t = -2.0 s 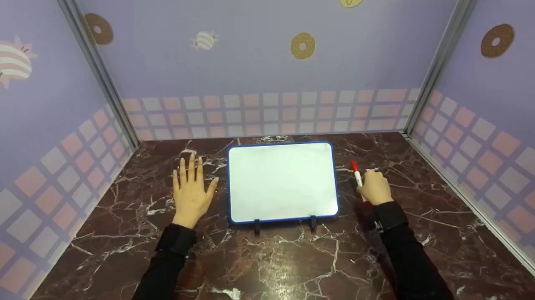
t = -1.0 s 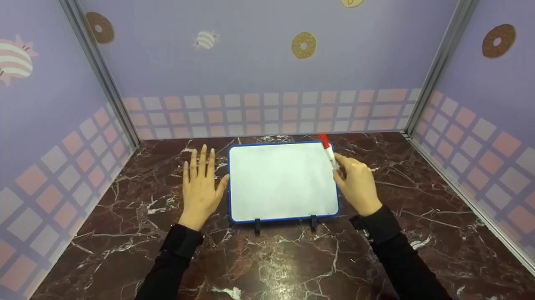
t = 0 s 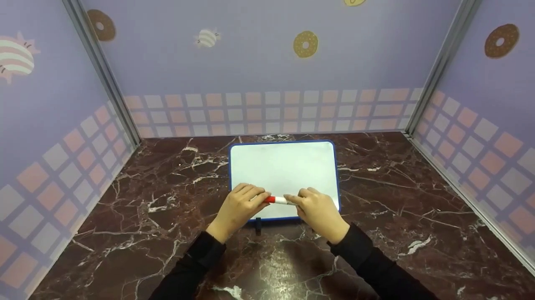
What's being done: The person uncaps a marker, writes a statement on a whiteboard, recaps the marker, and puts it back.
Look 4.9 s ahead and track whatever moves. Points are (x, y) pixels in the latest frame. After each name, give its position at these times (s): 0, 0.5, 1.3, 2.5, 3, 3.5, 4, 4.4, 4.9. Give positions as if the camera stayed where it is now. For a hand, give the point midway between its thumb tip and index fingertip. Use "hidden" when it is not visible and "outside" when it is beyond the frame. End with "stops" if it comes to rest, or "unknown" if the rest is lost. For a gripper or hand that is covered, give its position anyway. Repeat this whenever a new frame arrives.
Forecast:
white whiteboard marker with red end: (285, 201) (285, 199) (291, 189) (289, 190) (289, 191) (289, 193) (285, 202) (282, 208) (281, 210)
red marker cap: (269, 199) (269, 199) (247, 178) (198, 204) (196, 204) (194, 205) stops
left hand: (266, 194) (267, 195) (246, 174) (193, 197) (192, 195) (211, 175) (270, 194) (276, 206) (278, 208)
right hand: (288, 196) (289, 193) (298, 183) (296, 185) (296, 186) (297, 185) (288, 194) (282, 201) (280, 203)

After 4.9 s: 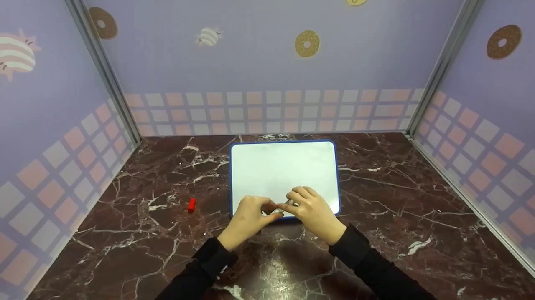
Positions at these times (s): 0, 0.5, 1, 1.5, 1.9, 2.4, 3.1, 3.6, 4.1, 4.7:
white whiteboard marker with red end: (282, 210) (284, 206) (286, 196) (288, 198) (288, 200) (291, 194) (291, 175) (270, 178) (266, 179) (266, 182)
left hand: (278, 208) (277, 208) (276, 202) (277, 203) (278, 204) (269, 190) (227, 161) (228, 168) stops
right hand: (281, 203) (281, 198) (292, 178) (284, 188) (282, 195) (288, 189) (284, 168) (260, 171) (257, 173) (259, 177)

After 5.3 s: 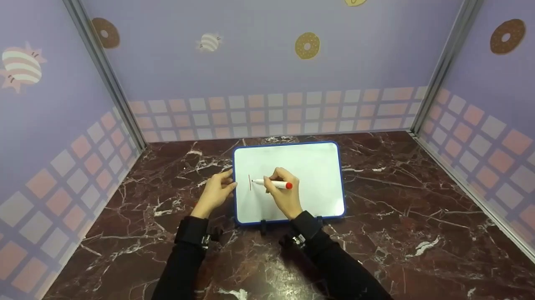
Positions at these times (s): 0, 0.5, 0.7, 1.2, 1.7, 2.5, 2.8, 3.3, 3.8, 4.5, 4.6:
white whiteboard marker with red end: (273, 183) (272, 183) (275, 182) (275, 179) (275, 185) (280, 183) (282, 182) (279, 184) (284, 180) stops
right hand: (265, 178) (265, 178) (268, 177) (266, 174) (270, 180) (275, 177) (277, 176) (273, 179) (280, 175) stops

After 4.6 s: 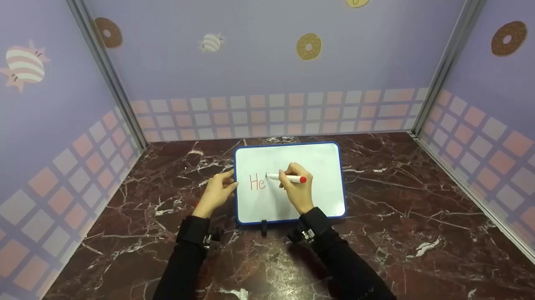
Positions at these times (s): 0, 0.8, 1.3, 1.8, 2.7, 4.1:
white whiteboard marker with red end: (287, 178) (290, 177) (291, 175) (291, 178) (296, 176) (302, 172)
right hand: (280, 173) (286, 172) (285, 169) (286, 173) (291, 171) (299, 168)

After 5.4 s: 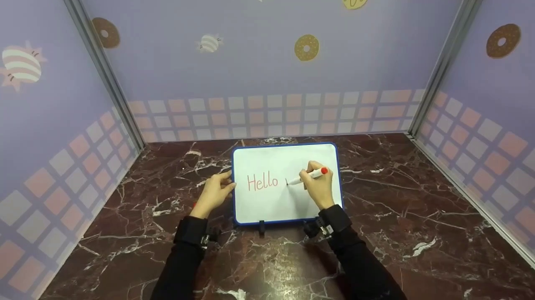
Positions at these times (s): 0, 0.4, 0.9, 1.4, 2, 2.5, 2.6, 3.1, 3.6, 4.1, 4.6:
white whiteboard marker with red end: (308, 177) (311, 174) (311, 175) (315, 173) (318, 172) (316, 174) (318, 173) (326, 171) (324, 172) (324, 173) (328, 170)
right hand: (304, 172) (307, 170) (308, 171) (312, 168) (316, 168) (313, 169) (313, 168) (322, 166) (322, 166) (321, 168) (326, 165)

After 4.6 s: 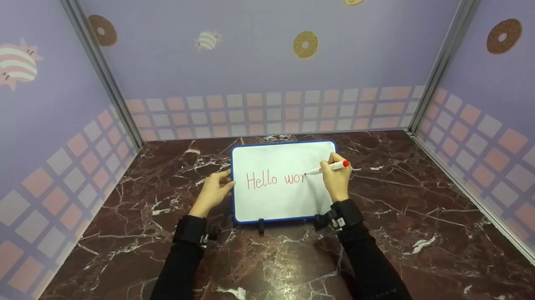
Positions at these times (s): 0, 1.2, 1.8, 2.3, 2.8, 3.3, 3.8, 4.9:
white whiteboard marker with red end: (328, 168) (329, 169) (338, 167) (339, 166) (338, 168) (341, 164) (340, 166) (346, 166)
right hand: (325, 163) (327, 164) (336, 162) (336, 162) (336, 163) (338, 159) (338, 160) (344, 161)

